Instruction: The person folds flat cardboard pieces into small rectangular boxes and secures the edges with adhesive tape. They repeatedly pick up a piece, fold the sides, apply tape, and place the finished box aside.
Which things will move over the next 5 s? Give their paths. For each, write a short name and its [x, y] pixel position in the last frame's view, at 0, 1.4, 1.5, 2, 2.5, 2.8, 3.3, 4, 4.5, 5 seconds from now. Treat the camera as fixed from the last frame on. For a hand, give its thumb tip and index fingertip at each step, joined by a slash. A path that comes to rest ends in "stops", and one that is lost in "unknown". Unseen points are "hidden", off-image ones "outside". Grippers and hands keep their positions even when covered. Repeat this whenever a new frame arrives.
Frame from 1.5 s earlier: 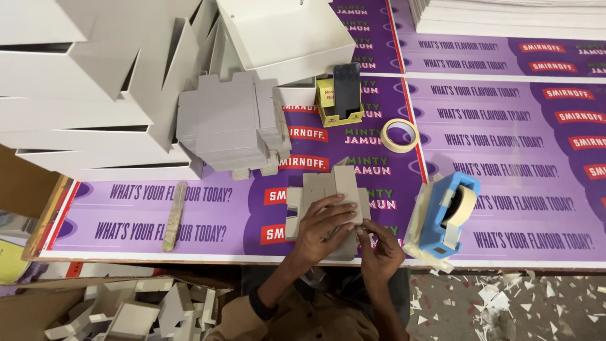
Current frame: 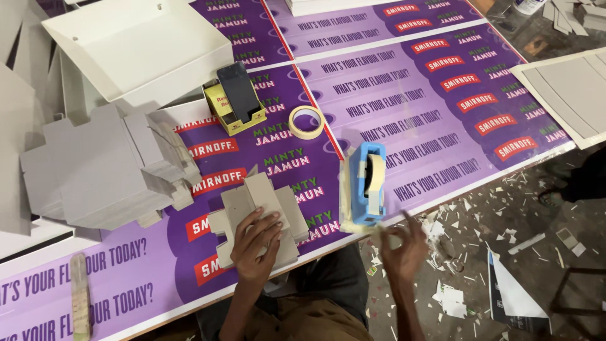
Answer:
small grey cardboard box: [264, 206] [265, 211] [264, 208] [265, 207] [264, 206] [245, 208] [260, 212] stops
strip of masking tape: hidden [294, 270] [291, 240] [284, 221] [280, 221] hidden hidden hidden hidden hidden
strip of masking tape: hidden hidden [335, 198] [304, 193] [298, 192] [291, 198] [278, 209] [297, 240] [283, 228] hidden
left hand: [279, 233]/[278, 226] [265, 237]/[274, 224] [262, 241]/[270, 220] [279, 237]/[277, 213] [280, 235]/[272, 213] [264, 231]/[237, 227] [259, 245]/[252, 242] [268, 239]/[261, 232] [274, 245]/[263, 230] [283, 239]/[280, 224]
right hand: [380, 231]/[391, 220] [303, 261]/[316, 236] [294, 245]/[336, 196] [283, 232]/[307, 193] [278, 232]/[289, 205] [268, 236]/[286, 192] [275, 237]/[285, 200] [296, 240]/[293, 229] [281, 230]/[297, 199] [282, 237]/[290, 210]

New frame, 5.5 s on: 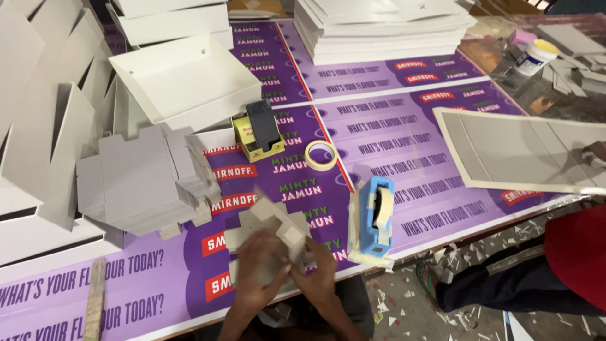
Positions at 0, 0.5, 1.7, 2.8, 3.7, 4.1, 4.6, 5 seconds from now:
small grey cardboard box: [276, 227] [284, 283] [271, 232] [275, 232] stops
strip of masking tape: hidden hidden hidden hidden hidden [407, 223] [412, 254] [388, 240]
strip of masking tape: hidden hidden hidden hidden hidden hidden [382, 251] [358, 269]
left hand: [287, 267]/[281, 247] [284, 289]/[276, 262] [283, 255]/[285, 241] [285, 256]/[292, 243] [287, 255]/[290, 243] stops
right hand: [292, 261]/[302, 236] [312, 285]/[308, 265] [291, 251]/[281, 250] [412, 239]/[409, 232] [379, 256]/[387, 259] [394, 238]/[411, 226] [384, 262]/[417, 247] [356, 276]/[389, 244]

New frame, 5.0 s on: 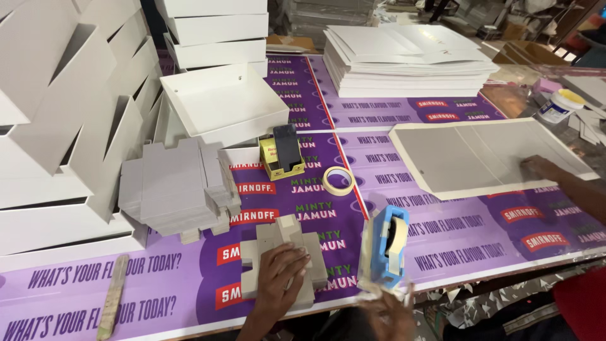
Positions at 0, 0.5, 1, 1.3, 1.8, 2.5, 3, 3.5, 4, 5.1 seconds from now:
strip of masking tape: [400, 267] [365, 241] [338, 238] [322, 254] [317, 251] [308, 284] [316, 271] [310, 286] [306, 270] hidden
strip of masking tape: [368, 295] [316, 270] [303, 266] hidden hidden hidden hidden hidden hidden hidden
left hand: [302, 271]/[307, 258] [296, 274]/[296, 258] [301, 282]/[299, 262] [292, 271]/[296, 251] [292, 273]/[288, 256] [278, 282]/[286, 271] [292, 277]/[290, 270] [296, 274]/[296, 266] [292, 273]/[294, 261] [302, 281]/[292, 261]
right hand: [365, 302]/[400, 272] [315, 271]/[365, 239] [306, 272]/[341, 239] [302, 277]/[322, 250] [296, 276]/[315, 254] [293, 286]/[313, 267] [300, 278]/[317, 257] [311, 290]/[312, 278] [307, 269]/[325, 240] [297, 279]/[308, 253]

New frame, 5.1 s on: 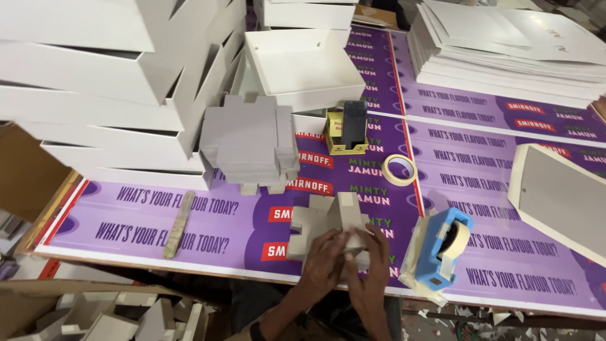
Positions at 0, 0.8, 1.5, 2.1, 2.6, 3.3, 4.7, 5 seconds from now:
small grey cardboard box: [326, 234] [329, 236] [336, 263] [312, 251] [335, 276] [336, 227] stops
left hand: [350, 257]/[346, 236] [308, 253]/[298, 231] [328, 261]/[307, 233] [284, 245]/[287, 233] [320, 251]/[325, 243] [349, 257]/[354, 244] [350, 258]/[352, 249] [349, 258]/[351, 249]
right hand: [345, 253]/[362, 232] [292, 291]/[305, 250] [349, 264]/[362, 249] [343, 293]/[345, 280] [341, 295]/[338, 279] [354, 254]/[349, 254] [466, 284]/[490, 276] [451, 272]/[498, 273]

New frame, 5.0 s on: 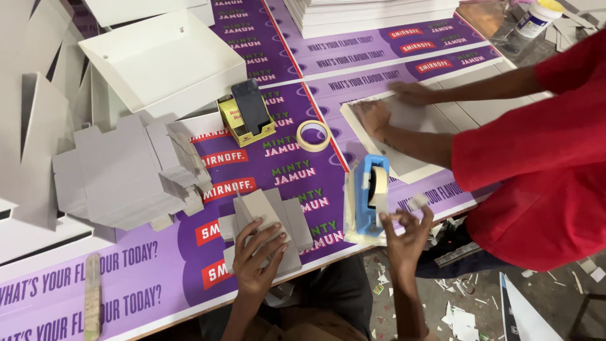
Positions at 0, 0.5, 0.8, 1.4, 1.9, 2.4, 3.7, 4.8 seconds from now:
small grey cardboard box: [261, 219] [265, 214] [263, 218] [263, 219] [267, 217] [265, 217] [273, 217] [274, 219]
strip of masking tape: [419, 201] [396, 226] [381, 242] [314, 205] [313, 204] [303, 211] [308, 218] [289, 239]
strip of masking tape: [382, 212] [384, 240] [328, 281] [287, 239] [286, 236] hidden hidden hidden
left hand: [285, 247]/[283, 238] [283, 245]/[286, 238] [279, 245]/[286, 235] [280, 262]/[280, 238] [279, 261]/[280, 242] [277, 251]/[279, 231] [272, 252]/[266, 236] [283, 257]/[277, 240]
right hand: [382, 218]/[419, 203] [389, 250]/[414, 221] [337, 270]/[372, 226] [289, 241]/[316, 203] [289, 247]/[312, 204] [287, 245]/[305, 211] [287, 244]/[288, 219] [287, 242]/[301, 209]

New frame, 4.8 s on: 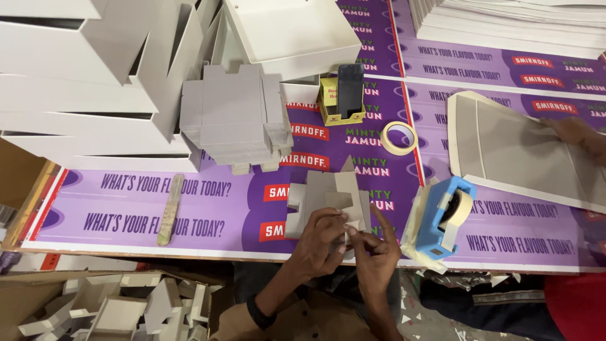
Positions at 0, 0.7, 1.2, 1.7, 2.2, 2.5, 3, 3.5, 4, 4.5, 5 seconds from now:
small grey cardboard box: [346, 203] [349, 202] [328, 253] [333, 248] [327, 204] [340, 195] [341, 192] [336, 192] [334, 196] [340, 194] [340, 196]
left hand: [343, 241]/[346, 223] [350, 237]/[357, 232] [309, 251]/[318, 211] [322, 264]/[325, 219] [343, 219]/[320, 185] [344, 222]/[349, 206] [345, 221]/[351, 208] [339, 221]/[346, 208] [336, 220]/[342, 210] [345, 221]/[348, 209] [343, 222]/[347, 211]
right hand: [349, 229]/[373, 204] [348, 243]/[372, 223] [370, 265]/[367, 244] [360, 260]/[355, 237] [337, 232]/[340, 211] [352, 221]/[346, 208] [347, 220]/[347, 217] [346, 224]/[344, 217] [334, 236]/[343, 218] [350, 224]/[352, 218] [344, 226]/[350, 220]

